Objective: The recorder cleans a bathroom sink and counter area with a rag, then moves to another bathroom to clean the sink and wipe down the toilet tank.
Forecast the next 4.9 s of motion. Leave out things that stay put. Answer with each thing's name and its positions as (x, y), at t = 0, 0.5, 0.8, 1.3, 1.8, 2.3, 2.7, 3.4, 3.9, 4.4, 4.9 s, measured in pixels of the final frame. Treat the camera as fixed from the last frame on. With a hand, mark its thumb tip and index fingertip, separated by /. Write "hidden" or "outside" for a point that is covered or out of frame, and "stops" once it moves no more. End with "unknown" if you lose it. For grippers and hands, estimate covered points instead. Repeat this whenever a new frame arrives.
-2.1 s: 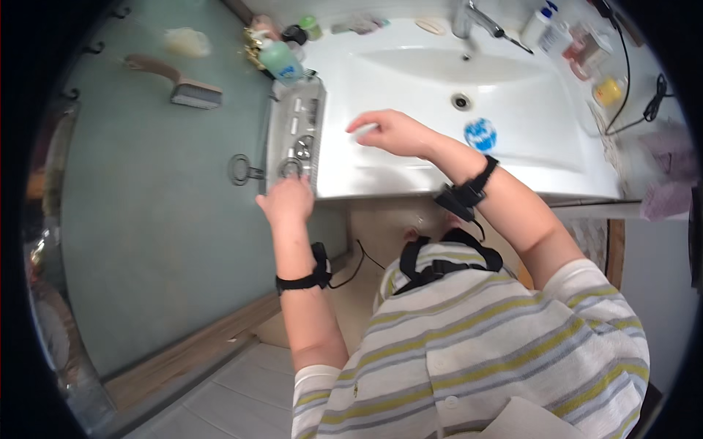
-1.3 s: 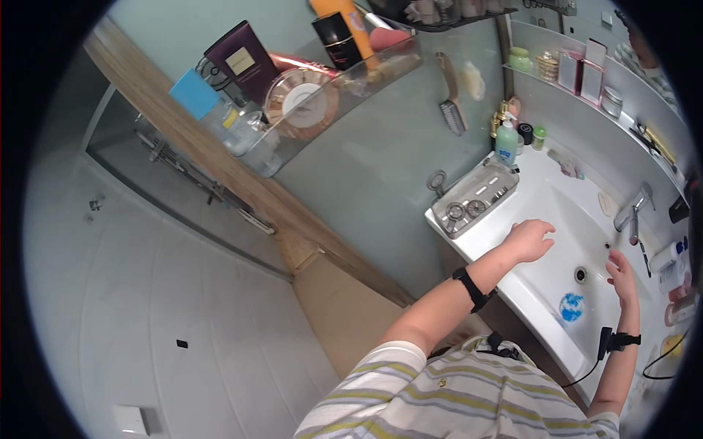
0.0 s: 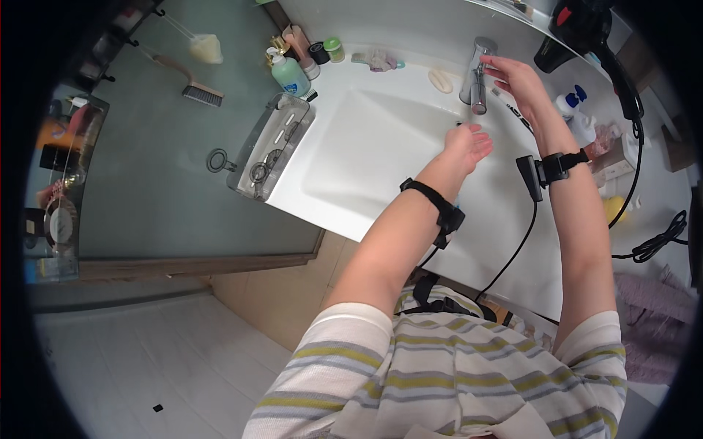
blue and white round sponge: (449, 207) (449, 207) (449, 207) (449, 207) (441, 204) (388, 188) (419, 155) (366, 182) (380, 116) (323, 177) (411, 217)
left hand: (469, 124)/(480, 129) (476, 104)/(482, 111) (465, 102)/(476, 110) (473, 118)/(469, 130) (393, 186)/(384, 177) (377, 230)/(357, 216) (379, 237)/(360, 217) (338, 204)/(341, 163) (323, 178)/(328, 149) (314, 158)/(315, 130) (321, 165)/(330, 150)
right hand: (495, 58)/(481, 59) (511, 66)/(497, 60) (480, 110)/(473, 106) (443, 141)/(444, 143) (451, 215)/(437, 206) (393, 187)/(382, 182) (425, 154)/(423, 154) (375, 188)/(369, 171) (386, 113)/(394, 107) (324, 173)/(323, 157) (407, 216)/(412, 203)

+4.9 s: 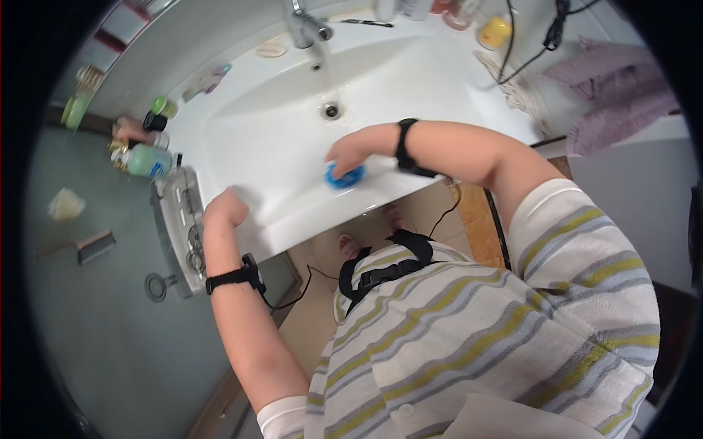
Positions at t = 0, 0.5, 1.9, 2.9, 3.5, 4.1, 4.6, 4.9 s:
blue and white round sponge: (344, 175) (314, 187) (355, 51) (411, 39) (395, 68) (390, 67) (348, 148) (286, 94)
left hand: (235, 206)/(231, 188) (259, 208)/(249, 198) (331, 216)/(303, 212) (328, 216)/(300, 204) (329, 215)/(300, 202) (330, 216)/(302, 206) stops
right hand: (339, 177)/(333, 164) (313, 193)/(313, 179) (353, 57)/(362, 39) (419, 40)/(419, 34) (404, 69)/(399, 65) (397, 61)/(397, 62) (349, 145)/(337, 144) (298, 97)/(286, 85)

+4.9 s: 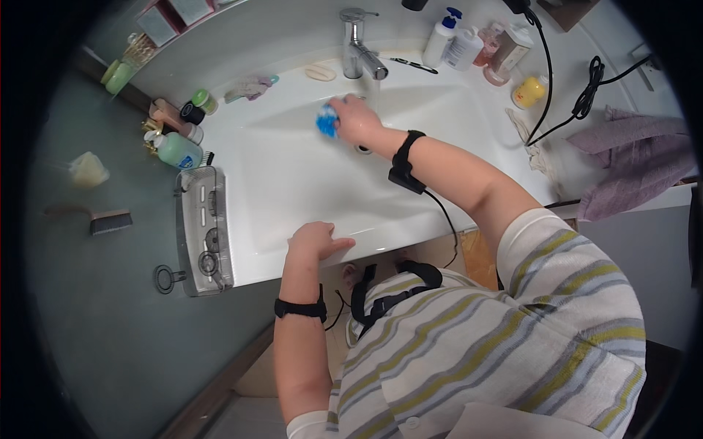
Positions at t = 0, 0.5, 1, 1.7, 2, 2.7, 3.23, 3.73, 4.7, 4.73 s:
blue and white round sponge: (328, 121) (264, 146) (379, 173) (389, 120) (394, 78) (396, 65) stops
left hand: (348, 246)/(324, 235) (314, 244)/(296, 249) (307, 246)/(291, 250) (295, 251)/(279, 243) (294, 254)/(278, 246) (333, 97)/(346, 104) (371, 95)/(368, 102) (351, 91)/(361, 87) (267, 109)/(255, 90) (268, 108)/(255, 89)
right hand: (338, 126)/(329, 112) (271, 148)/(265, 140) (379, 170)/(374, 170) (386, 116)/(381, 105) (391, 80)/(386, 68) (360, 88)/(355, 88) (362, 102)/(354, 110) (372, 92)/(362, 97) (408, 136)/(397, 135) (407, 135)/(397, 134)

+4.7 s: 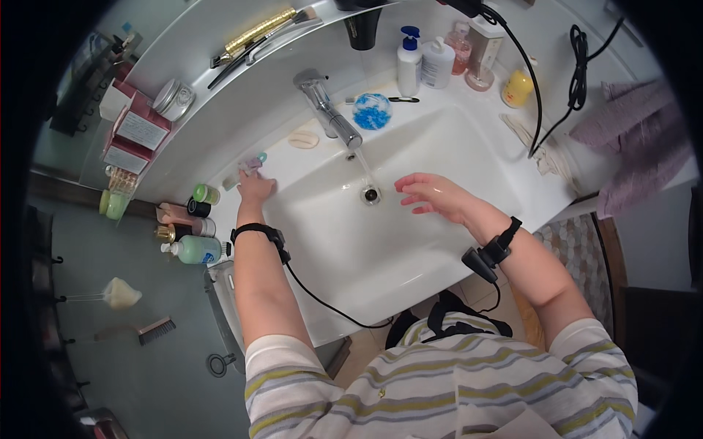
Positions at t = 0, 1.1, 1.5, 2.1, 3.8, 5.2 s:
grey and purple rag: (247, 168) (368, 167) (372, 174) (375, 170) hidden (389, 161)
chrome faucet lever: (310, 80) (310, 80) (310, 80) (325, 76) (331, 86) (331, 86)
left hand: (272, 179)/(254, 163) (341, 159)/(348, 156) (354, 161)/(354, 154) (304, 72)/(312, 75) (327, 176)/(351, 163) (326, 135)/(310, 118)
right hand: (407, 187)/(398, 185) (385, 113)/(383, 111) (365, 150)/(356, 159) (360, 150)/(357, 158) (328, 170)/(331, 167) (375, 157)/(377, 159)

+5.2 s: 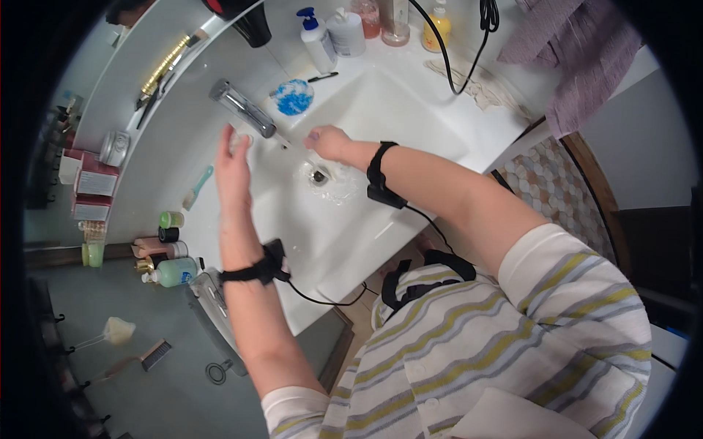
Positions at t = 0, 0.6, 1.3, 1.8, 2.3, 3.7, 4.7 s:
grey and purple rag: (313, 139) (353, 137) (353, 146) (354, 153) (535, 185) (648, 273) (637, 248)
left hand: (243, 135)/(229, 125) (254, 100)/(232, 72) (282, 196)/(277, 178) (314, 193)/(307, 172) (517, 179)/(518, 172) unknown
right hand: (304, 140)/(309, 141) (340, 142)/(337, 131) (337, 156)/(354, 162) (358, 168)/(346, 153) (556, 187)/(545, 175) (655, 272)/(652, 268) (644, 248)/(641, 244)

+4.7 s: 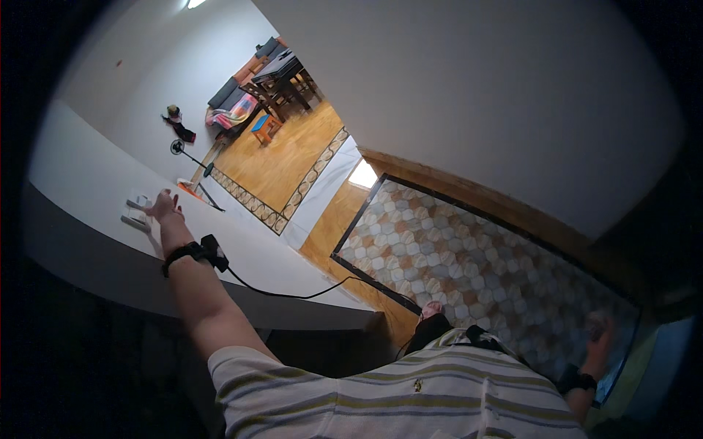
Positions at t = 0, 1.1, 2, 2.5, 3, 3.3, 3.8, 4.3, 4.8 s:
grey and purple rag: (596, 325) hidden (636, 355) hidden hidden hidden hidden hidden hidden
left hand: (169, 190)/(151, 203) (224, 122)/(205, 125) (619, 199)/(616, 190) (682, 272)/(679, 272) unknown
right hand: (609, 319)/(605, 313) (559, 224)/(551, 220) (642, 358)/(642, 349) unknown

